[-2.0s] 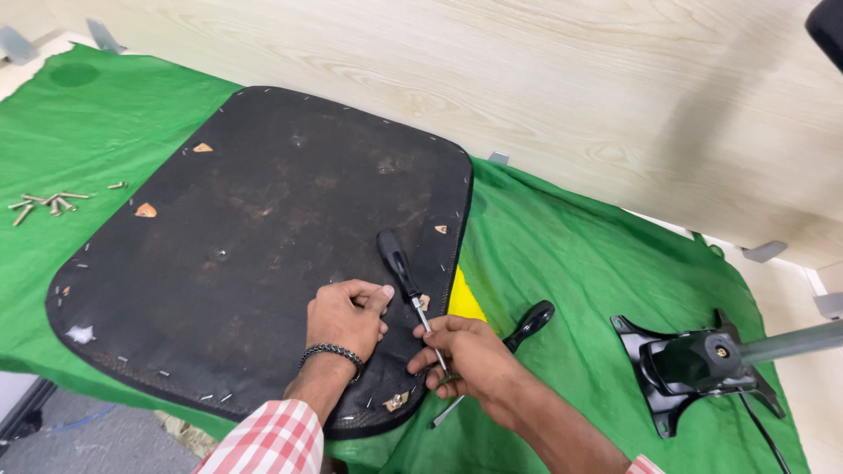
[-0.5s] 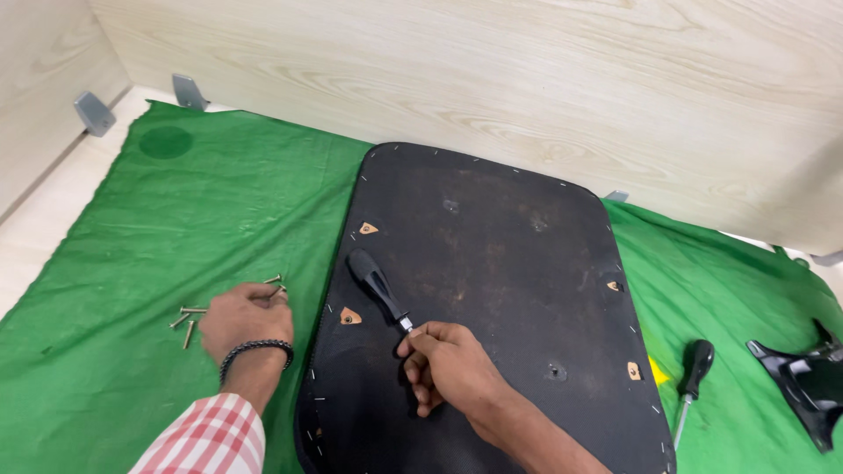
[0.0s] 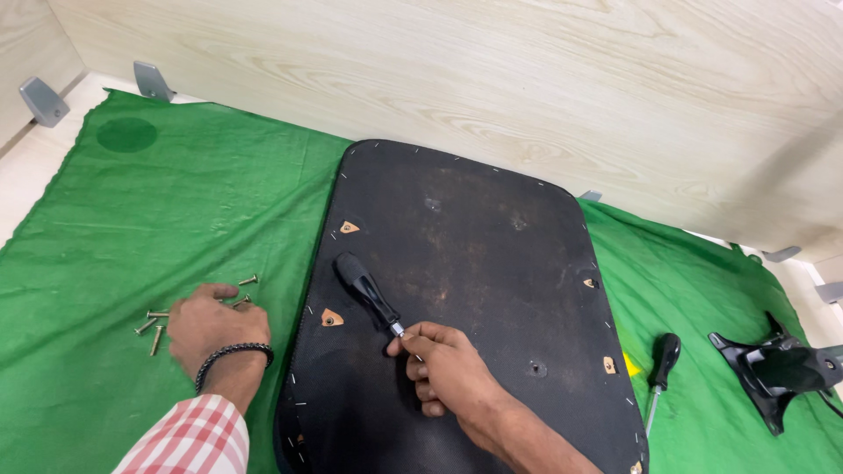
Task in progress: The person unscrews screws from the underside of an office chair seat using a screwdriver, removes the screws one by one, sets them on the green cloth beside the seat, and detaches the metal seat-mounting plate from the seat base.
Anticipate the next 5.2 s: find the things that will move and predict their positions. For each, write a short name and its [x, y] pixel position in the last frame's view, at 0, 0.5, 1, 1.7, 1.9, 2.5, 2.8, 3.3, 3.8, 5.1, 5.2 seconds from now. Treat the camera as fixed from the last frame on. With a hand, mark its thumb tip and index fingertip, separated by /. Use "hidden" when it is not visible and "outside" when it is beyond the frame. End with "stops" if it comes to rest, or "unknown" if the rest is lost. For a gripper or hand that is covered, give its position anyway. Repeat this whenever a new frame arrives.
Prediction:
black-handled screwdriver: [390, 320] [486, 333] [592, 349] [688, 379] [705, 391] [753, 415] [770, 421] [768, 420] [770, 430] [736, 408] [751, 413]
short metal screw: [241, 302] [289, 286] stops
left hand: [243, 310]/[232, 297] [412, 277]/[406, 274] [585, 339]/[574, 358] [670, 374]/[672, 369] [648, 394]/[653, 385] [661, 449]/[653, 437] [658, 441]/[649, 432] [655, 442]/[651, 434] [670, 441]/[654, 428] [672, 440]/[645, 425] [673, 441]/[645, 430]
right hand: [411, 338]/[393, 358] [505, 354]/[491, 373] [603, 376]/[596, 392] [679, 388]/[661, 397] [696, 405]/[674, 400] [734, 439]/[730, 411] [745, 420]/[732, 418] [745, 433]/[746, 419] [737, 448]/[742, 439] [724, 433]/[728, 404] [735, 437]/[733, 408]

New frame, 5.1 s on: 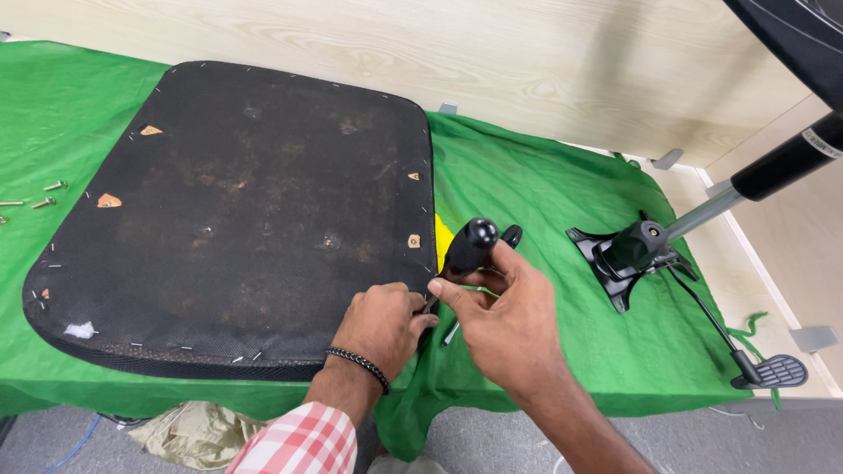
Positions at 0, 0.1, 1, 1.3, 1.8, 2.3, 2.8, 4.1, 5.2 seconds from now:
black-handled screwdriver: [456, 265] [457, 263] [452, 273] [467, 274] [469, 276] [465, 277] [455, 296] [470, 297] [469, 310]
right hand: [441, 289]/[453, 263] [441, 288]/[442, 260] [430, 307]/[427, 281] [430, 280]/[446, 289] [442, 290]/[450, 303] [426, 298]/[456, 307] [456, 254]/[515, 306] [466, 312]/[479, 297] [458, 312]/[501, 321]

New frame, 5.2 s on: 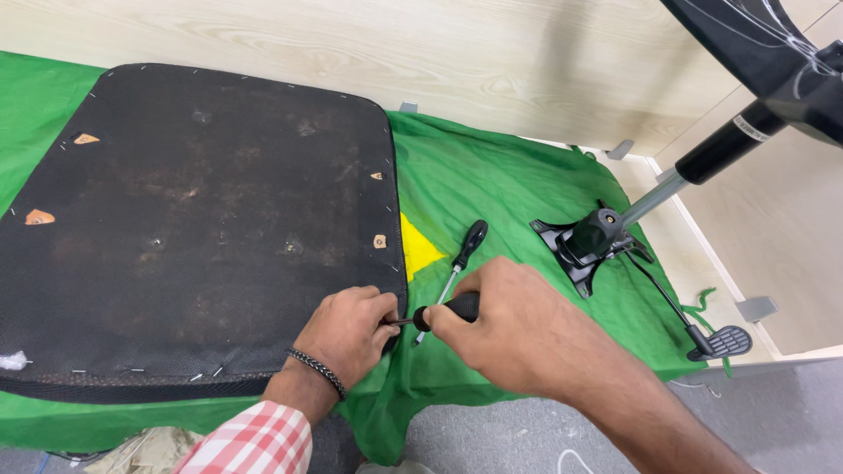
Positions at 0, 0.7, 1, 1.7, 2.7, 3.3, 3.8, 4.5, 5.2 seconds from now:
black-handled screwdriver: [433, 315] [427, 308] [433, 314] [422, 303] [432, 308] [425, 311] [420, 317] [424, 310] [422, 289]
left hand: [397, 330]/[388, 323] [402, 330]/[391, 325] [402, 330]/[391, 322] [402, 328]/[396, 322] [387, 339]/[373, 328] [382, 337]/[377, 333] [388, 340]/[374, 337] [393, 343]/[389, 326] [390, 335]/[378, 331]
right hand: [421, 317]/[466, 323] [448, 328]/[438, 305] [434, 340]/[437, 312] [406, 293]/[440, 290] [436, 302]/[472, 297] [434, 322]/[449, 311] [459, 322]/[431, 310] [425, 317]/[439, 295] [413, 301]/[440, 257]

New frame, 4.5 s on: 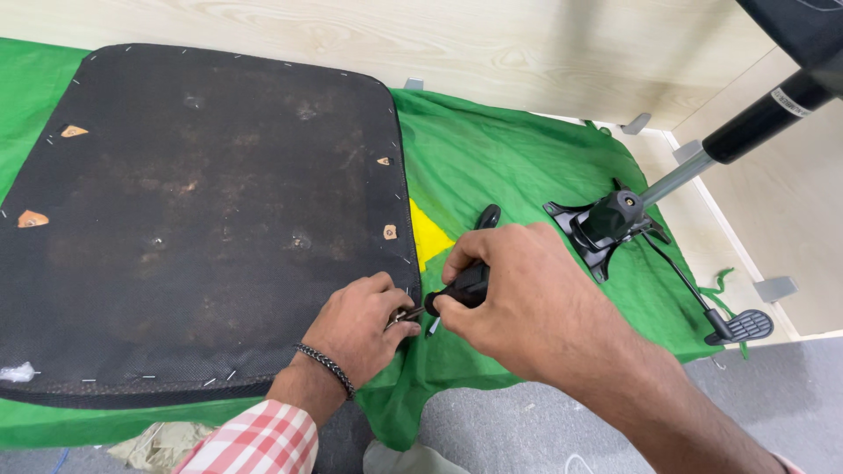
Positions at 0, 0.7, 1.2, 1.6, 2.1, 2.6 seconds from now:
black-handled screwdriver: [448, 296] [446, 275] [440, 285] [442, 283] [439, 279] [461, 298]
left hand: [412, 327]/[407, 310] [408, 319]/[396, 315] [409, 318]/[402, 316] [415, 326]/[391, 324] [415, 320]/[405, 311] [416, 332]/[397, 330]
right hand: [450, 304]/[462, 281] [438, 288]/[464, 242] [429, 314]/[429, 259] [443, 304]/[445, 251] [435, 299]/[447, 249] [411, 302]/[436, 263]

